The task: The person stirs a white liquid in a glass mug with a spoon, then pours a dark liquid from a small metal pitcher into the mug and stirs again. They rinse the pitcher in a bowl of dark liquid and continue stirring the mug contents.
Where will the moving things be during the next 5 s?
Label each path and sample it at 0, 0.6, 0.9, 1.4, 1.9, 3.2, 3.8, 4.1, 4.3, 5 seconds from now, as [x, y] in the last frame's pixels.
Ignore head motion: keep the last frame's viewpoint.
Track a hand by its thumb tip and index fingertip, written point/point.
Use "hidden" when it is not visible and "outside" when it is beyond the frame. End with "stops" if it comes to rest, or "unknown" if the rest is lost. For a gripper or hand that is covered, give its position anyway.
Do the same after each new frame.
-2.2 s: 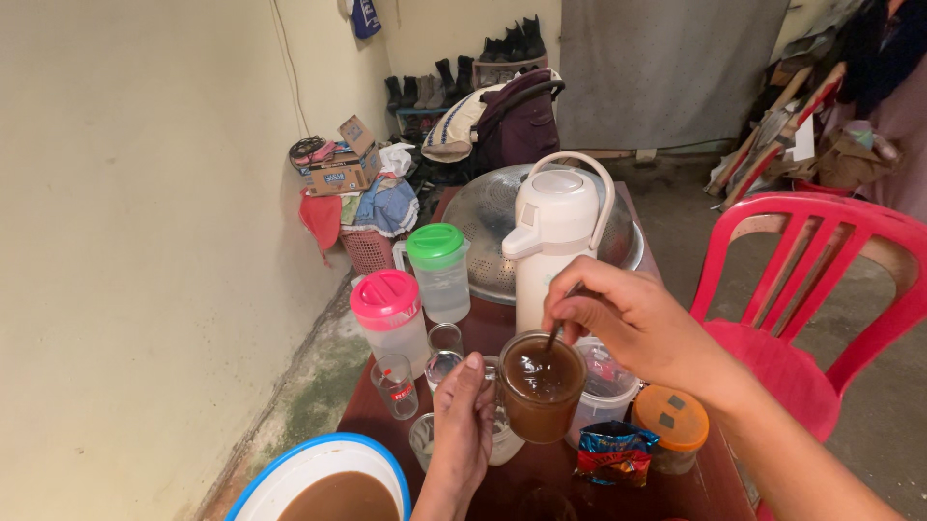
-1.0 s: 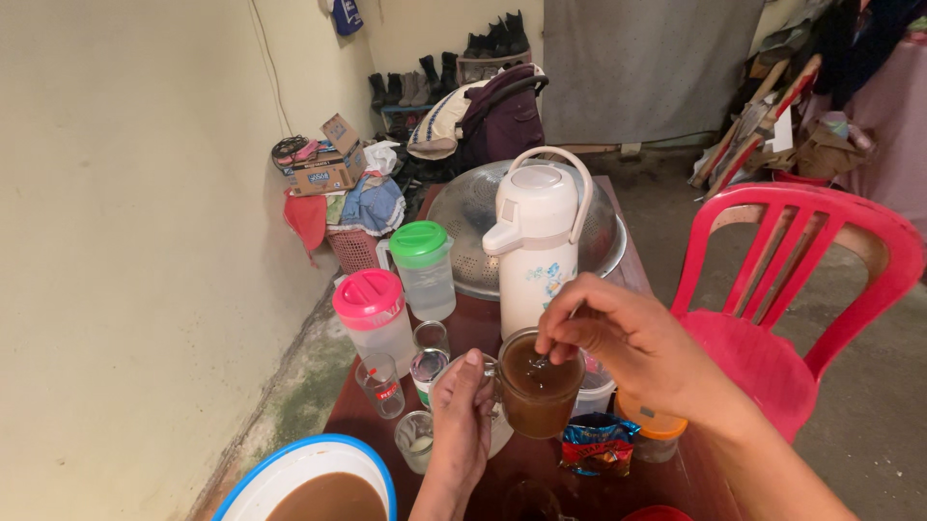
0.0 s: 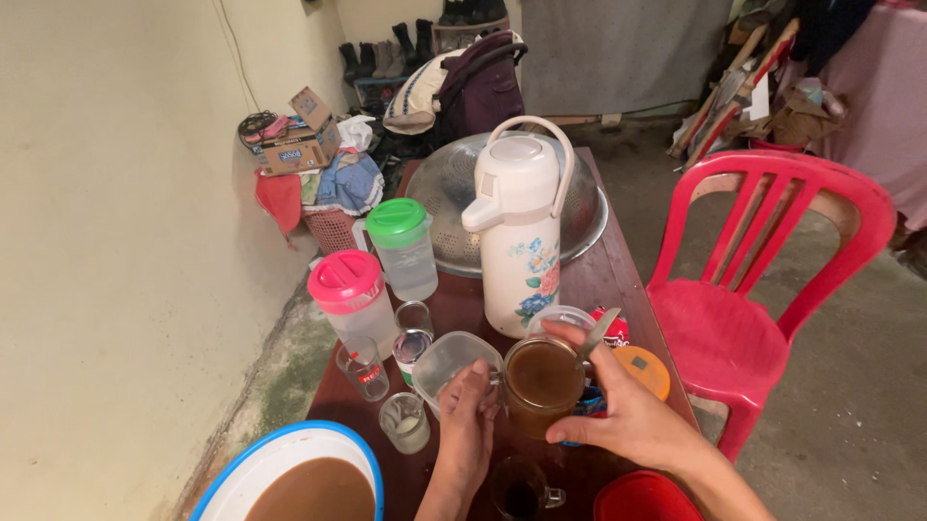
glass mug of milky brown coffee: [543, 386] [576, 428] [594, 446] [576, 462] [560, 471] [540, 497] stops
metal spoon: [591, 342] [623, 395] [637, 428] [611, 459] [592, 469] [602, 453] [525, 432] [381, 459] [334, 473] [273, 477]
clear glass mug with dark coffee residue: [519, 489] [519, 489] [519, 489] [520, 487] [488, 489] [468, 484] [437, 486] [317, 497] [248, 509] outside
left hand: [478, 366]/[483, 391] [525, 403]/[522, 405] [555, 514]/[509, 432] outside/[510, 449] outside/[500, 444] outside/[462, 519] [423, 511]/outside [331, 518]/outside outside outside
right hand: [549, 438]/[549, 330] [573, 461]/[578, 378] [586, 474]/[603, 403] [566, 491]/[589, 432] [550, 504]/[573, 441] [673, 454]/[658, 448] [600, 427]/[582, 426] [415, 462]/[398, 465] [361, 473]/[346, 479] [316, 472]/[301, 476]

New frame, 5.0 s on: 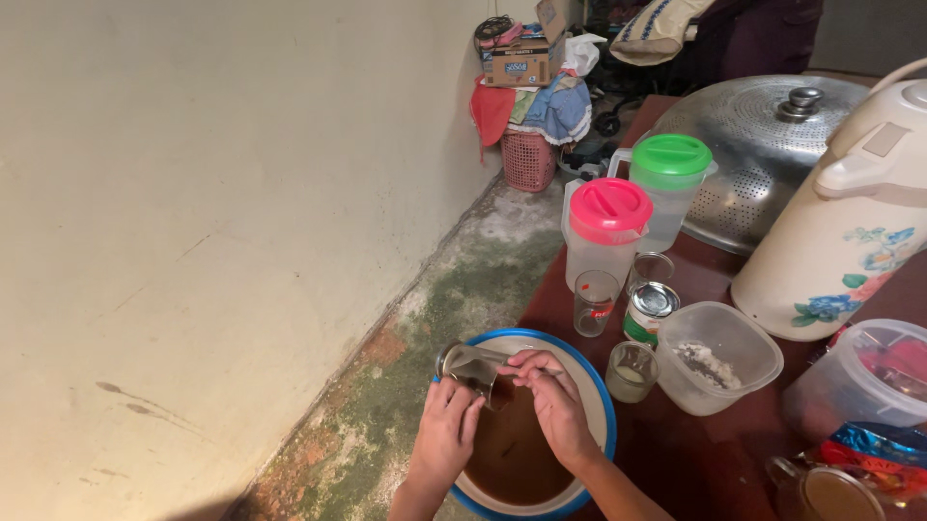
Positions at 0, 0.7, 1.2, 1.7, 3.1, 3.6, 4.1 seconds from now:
metal spoon: [500, 363] [515, 359] [513, 356] [524, 354] [540, 364] [539, 358] [544, 356]
clear glass mug with dark coffee residue: [474, 370] [467, 358] [469, 353] [478, 349] [483, 348] stops
left hand: [478, 402]/[473, 402] [474, 394]/[468, 391] [475, 394]/[470, 390] [486, 393]/[481, 388] [490, 394]/[484, 389] stops
right hand: [539, 372]/[525, 371] [572, 366]/[566, 366] [557, 361]/[550, 358] [564, 366]/[558, 359] [591, 372]/[582, 371] [594, 365]/[587, 364] [598, 369]/[592, 366]

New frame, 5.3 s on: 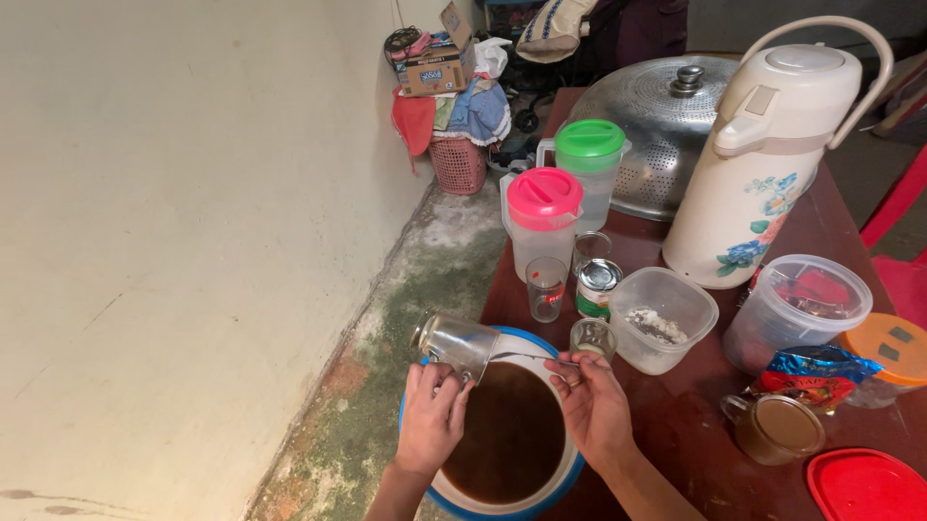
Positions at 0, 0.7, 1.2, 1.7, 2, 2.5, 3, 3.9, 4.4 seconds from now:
metal spoon: [533, 357] [546, 353] [537, 360] [527, 364] [534, 362] [536, 369] [540, 372] [509, 338] [529, 354]
clear glass mug with dark coffee residue: [456, 344] [452, 350] [459, 356] [459, 355] [458, 354] [453, 359] [464, 348] [476, 345] [466, 336]
left hand: [468, 387]/[462, 383] [466, 386]/[457, 384] [470, 392]/[461, 389] [471, 397]/[464, 392] [470, 399]/[462, 394] [465, 399]/[457, 393] [453, 374]/[451, 376] [471, 375]/[463, 375] [470, 372]/[461, 369]
right hand: [589, 359]/[583, 358] [610, 365]/[596, 363] [591, 368]/[585, 369] [584, 366]/[579, 367] [597, 370]/[590, 370] [601, 376]/[591, 376] [601, 381]/[595, 381] [551, 334]/[537, 331] [596, 361]/[585, 360]

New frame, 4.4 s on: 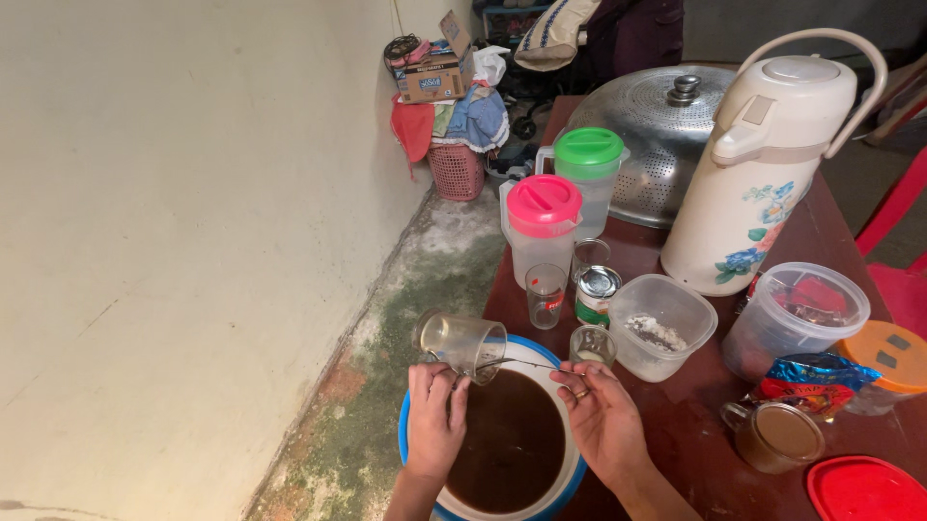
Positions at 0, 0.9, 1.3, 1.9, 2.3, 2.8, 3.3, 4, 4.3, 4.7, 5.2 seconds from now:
glass mug of milky brown coffee: [778, 437] [778, 437] [778, 437] [778, 437] [778, 437] [778, 437] [778, 437] [770, 427] [755, 426] [754, 430] [801, 391]
metal spoon: [527, 363] [585, 384] [699, 367] [811, 379] [835, 384] [835, 388] [839, 390] [793, 416] [774, 431] [782, 438] [795, 385]
clear glass mug with dark coffee residue: [463, 346] [498, 339] [623, 359] [650, 415] stops
left hand: [467, 382]/[458, 379] [462, 363]/[477, 379] [559, 375]/[570, 396] [592, 424]/[599, 443] [594, 426]/[593, 429] [699, 408]/[718, 383] [691, 412]/[701, 396] [692, 423]/[688, 426] [684, 420]/[687, 437] [679, 422]/[680, 442] [692, 377]/[693, 399]
right hand: [595, 370]/[583, 369] [656, 378]/[641, 379] [780, 371]/[759, 366] [922, 392]/[896, 385] outside/[924, 394] outside/[924, 399] outside [826, 421]/[809, 418] [775, 435]/[770, 436] [784, 437]/[777, 435] [804, 382]/[792, 379]

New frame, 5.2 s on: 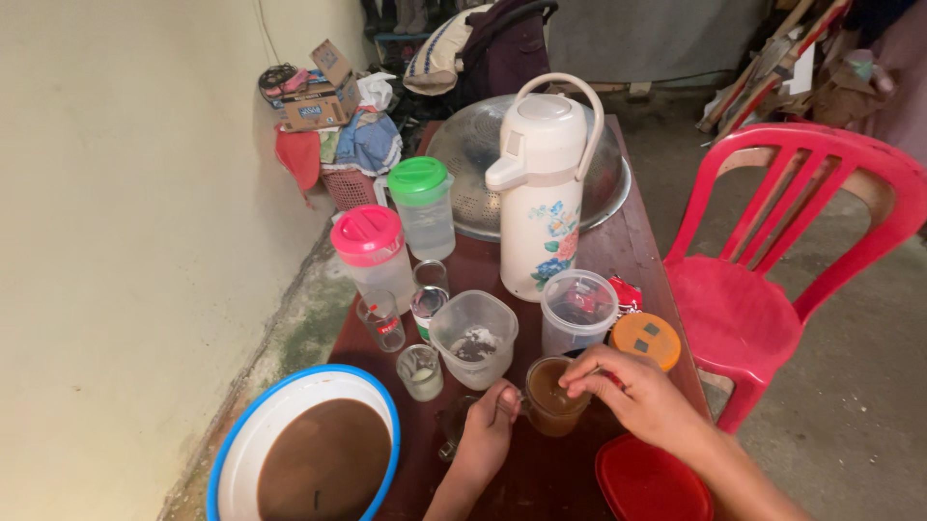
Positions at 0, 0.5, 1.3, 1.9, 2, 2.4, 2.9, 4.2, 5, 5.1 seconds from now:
glass mug of milky brown coffee: [556, 397] [493, 353] [466, 316] [473, 315] [473, 314] [469, 305] [476, 301] [470, 294] stops
metal spoon: [574, 388] [509, 320] [468, 272] [461, 272] [456, 270] [486, 272] [459, 252] [489, 247] [477, 253] [477, 260]
left hand: [511, 388]/[517, 408] [448, 343]/[457, 365] [424, 297]/[432, 324] [431, 295]/[442, 318] [432, 295]/[442, 318] [428, 287]/[438, 312] [431, 280]/[442, 306] [428, 276]/[439, 301] stops
right hand: [580, 384]/[572, 382] [520, 307]/[513, 306] [470, 260]/[469, 259] [460, 268]/[459, 266] [461, 261]/[461, 259] [483, 261]/[483, 262] [461, 243]/[460, 240] [487, 247]/[482, 249] [478, 237]/[479, 240] [482, 243]/[478, 247]

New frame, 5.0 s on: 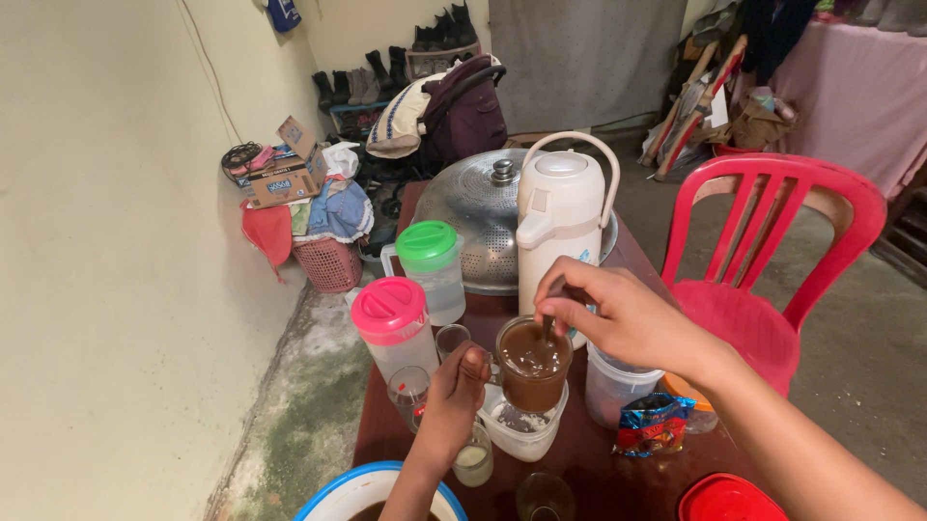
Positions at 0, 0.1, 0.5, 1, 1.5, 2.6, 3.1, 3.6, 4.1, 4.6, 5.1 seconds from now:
metal spoon: [547, 324] [549, 332] [522, 330] [556, 330] [528, 324] [540, 321] [539, 329] [554, 312] [529, 324] [555, 324] [532, 325]
right hand: [547, 308]/[546, 310] [552, 314]/[547, 318] [535, 319]/[525, 321] [552, 315]/[549, 320] [533, 310]/[528, 314] [539, 307]/[539, 310] [539, 329]/[534, 329] [551, 301]/[549, 301] [536, 315]/[531, 316] [553, 309]/[552, 311] [540, 310]/[536, 314]

